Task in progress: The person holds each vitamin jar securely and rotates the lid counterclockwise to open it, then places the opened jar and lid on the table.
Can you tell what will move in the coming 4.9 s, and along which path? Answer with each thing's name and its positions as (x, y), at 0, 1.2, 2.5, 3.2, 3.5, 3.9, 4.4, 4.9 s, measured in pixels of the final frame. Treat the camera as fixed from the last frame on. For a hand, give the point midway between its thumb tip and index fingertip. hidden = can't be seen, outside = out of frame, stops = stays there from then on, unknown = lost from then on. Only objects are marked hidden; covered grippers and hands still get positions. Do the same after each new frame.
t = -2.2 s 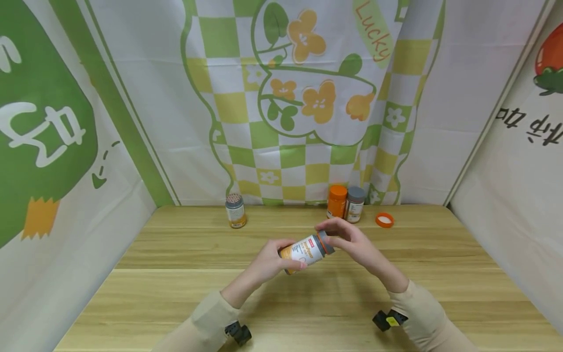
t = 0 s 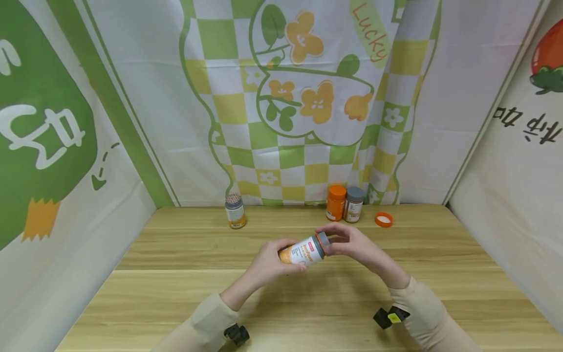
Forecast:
gray vitamin jar with white and orange label: (301, 253) (302, 257) (301, 255) (300, 252) (300, 250) (298, 247) (295, 246) (291, 244)
gray lid with orange rim: (324, 243) (325, 245) (326, 241) (326, 240) (326, 238) (328, 235) stops
left hand: (297, 255) (296, 257) (294, 255) (293, 252) (293, 251) (292, 247) (288, 247) (285, 246)
right hand: (311, 238) (315, 243) (315, 239) (315, 237) (316, 234) (318, 231) (319, 230) (323, 231)

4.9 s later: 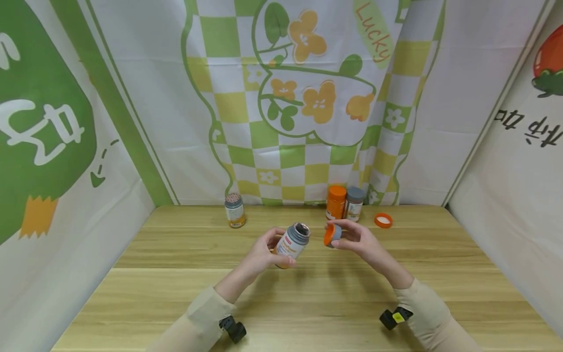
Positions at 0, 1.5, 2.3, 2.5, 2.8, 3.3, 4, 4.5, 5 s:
gray vitamin jar with white and orange label: (291, 244) (268, 239) (258, 236) (257, 235) (254, 234) (248, 233) (241, 231) (238, 229) (234, 229)
gray lid with orange rim: (333, 235) (342, 236) (349, 238) (351, 236) (355, 236) (358, 236) (365, 238) (373, 238) (380, 237)
left hand: (285, 246) (264, 239) (255, 237) (254, 237) (250, 235) (244, 231) (237, 230) (235, 228) (231, 228)
right hand: (323, 231) (331, 232) (336, 234) (337, 234) (341, 234) (345, 232) (352, 235) (360, 233) (366, 233)

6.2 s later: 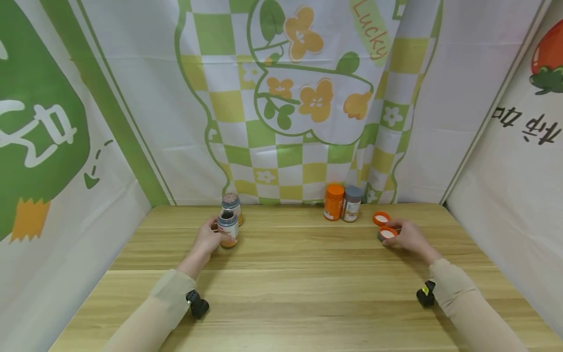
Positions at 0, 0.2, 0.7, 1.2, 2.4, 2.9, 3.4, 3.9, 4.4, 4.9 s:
left hand: (223, 228) (222, 228) (221, 227) (220, 226) (220, 228) (220, 229) (221, 228) (219, 229) (213, 234) (216, 240)
right hand: (373, 232) (374, 233) (375, 234) (375, 233) (378, 232) (378, 231) (378, 232) (380, 232) (385, 234) (386, 236)

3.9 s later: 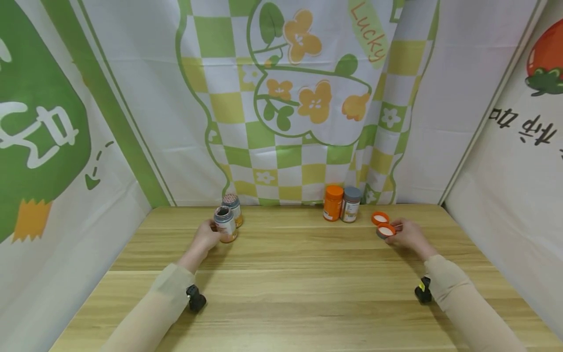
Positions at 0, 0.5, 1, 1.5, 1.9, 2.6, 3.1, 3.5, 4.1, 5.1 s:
left hand: (219, 229) (213, 235) (216, 240) (231, 239) (242, 234) (259, 225) (270, 218) (282, 214) (298, 211) (315, 205)
right hand: (379, 233) (384, 234) (385, 236) (377, 240) (368, 240) (352, 236) (345, 235) (342, 234) stops

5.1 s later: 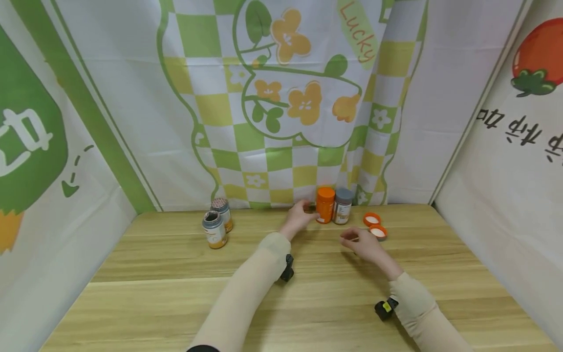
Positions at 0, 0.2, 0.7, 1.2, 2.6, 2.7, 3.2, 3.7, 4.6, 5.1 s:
orange vitamin jar with orange cap: (325, 205) (325, 205) (325, 205) (325, 206) (314, 210) (313, 210) (306, 215) (300, 219) (296, 231) (301, 239)
left hand: (307, 207) (308, 208) (312, 208) (313, 208) (307, 210) (306, 210) (300, 216) (292, 221) (287, 235) (291, 243)
right hand: (333, 236) (333, 236) (334, 235) (335, 235) (331, 234) (329, 234) (322, 232) (316, 229) (306, 218) (302, 221)

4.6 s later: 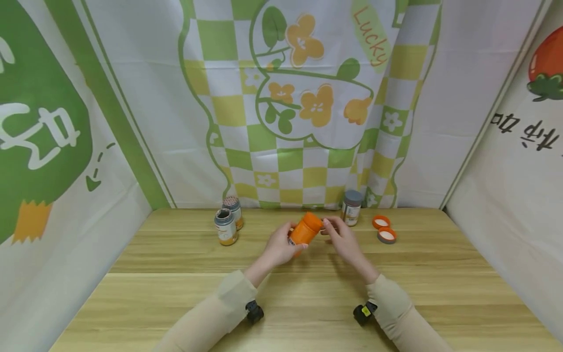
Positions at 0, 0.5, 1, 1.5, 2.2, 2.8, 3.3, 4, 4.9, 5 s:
orange vitamin jar with orange cap: (305, 230) (310, 238) (313, 243) (313, 246) (313, 249) (314, 251) (315, 253) (314, 253) (309, 257) (308, 257)
left hand: (296, 234) (300, 242) (302, 247) (302, 250) (303, 255) (300, 255) (303, 257) (304, 261) (299, 262) (299, 262)
right hand: (315, 218) (311, 221) (307, 228) (308, 231) (311, 233) stops

